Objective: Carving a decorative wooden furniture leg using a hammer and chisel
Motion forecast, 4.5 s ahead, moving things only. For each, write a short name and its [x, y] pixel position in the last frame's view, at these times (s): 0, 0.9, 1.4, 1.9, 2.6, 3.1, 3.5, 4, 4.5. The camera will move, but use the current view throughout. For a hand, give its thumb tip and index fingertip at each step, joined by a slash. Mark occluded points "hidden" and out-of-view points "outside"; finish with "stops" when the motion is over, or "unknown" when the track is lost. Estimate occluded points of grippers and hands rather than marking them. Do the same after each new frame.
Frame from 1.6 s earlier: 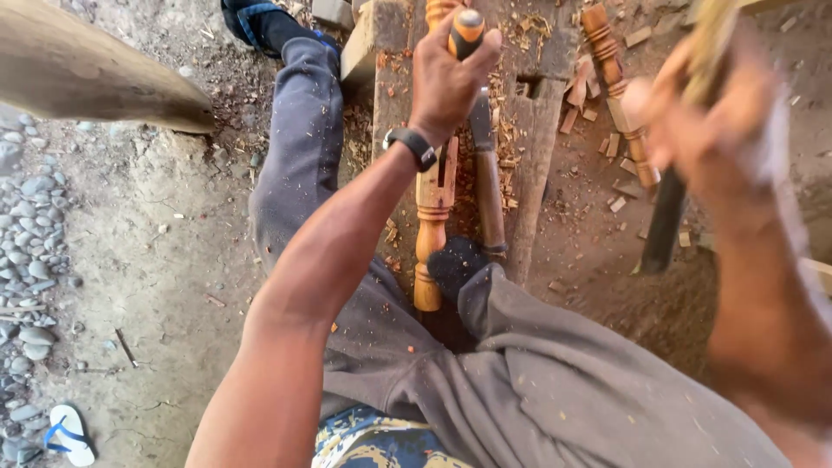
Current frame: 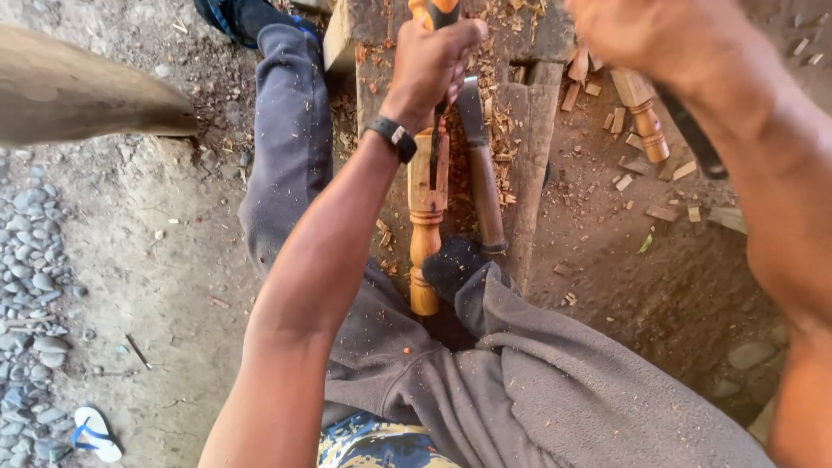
claw hammer with wooden handle: [657, 72] [612, 63] [608, 180] [599, 181] [562, 30] [551, 23] [567, 70] [579, 189] [580, 204]
chisel with orange and black handle: [439, 58] [437, 78] [441, 93] [443, 65] [460, 57] [449, 84] [447, 128] [428, 227] [414, 201]
left hand: [480, 36]/[466, 48] [474, 79]/[462, 84] [483, 96]/[456, 104] [500, 35]/[475, 62] [498, 48]/[497, 33] [485, 61]/[478, 42] [482, 130]/[481, 130] [483, 222]/[460, 238] [466, 196]/[445, 212]
right hand: [570, 17]/[586, 56] [582, 76]/[587, 67] [586, 209]/[594, 206] [578, 209]/[590, 207] [592, 59]/[587, 69] [589, 60]/[538, 24] [587, 100]/[590, 84] [567, 224]/[578, 224] [569, 227]/[576, 234]

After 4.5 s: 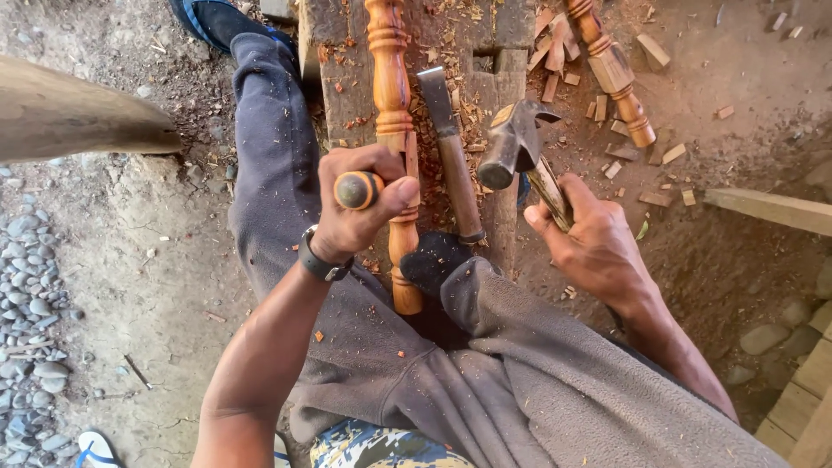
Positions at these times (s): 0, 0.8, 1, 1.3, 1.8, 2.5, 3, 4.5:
claw hammer with wooden handle: [545, 186] [551, 224] [502, 220] [517, 192] [519, 213] [527, 207] [527, 209] [539, 233]
chisel with orange and black handle: [367, 190] [411, 203] [411, 202] [404, 132] [417, 272] [386, 222] [316, 161] [422, 197]
left hand: [417, 181]/[400, 200] [456, 204]/[437, 208] [442, 242]/[473, 182] [431, 117]/[426, 152] [452, 306]/[439, 299] [443, 278]/[442, 251] [379, 195]/[405, 180] [458, 191]/[444, 191]
right hand: [536, 210]/[544, 216] [561, 223]/[566, 230] [540, 227]/[536, 229] [516, 226]/[533, 226] [519, 236]/[538, 235] [523, 238]/[538, 231] [523, 243]/[535, 231] [539, 248]/[557, 248]

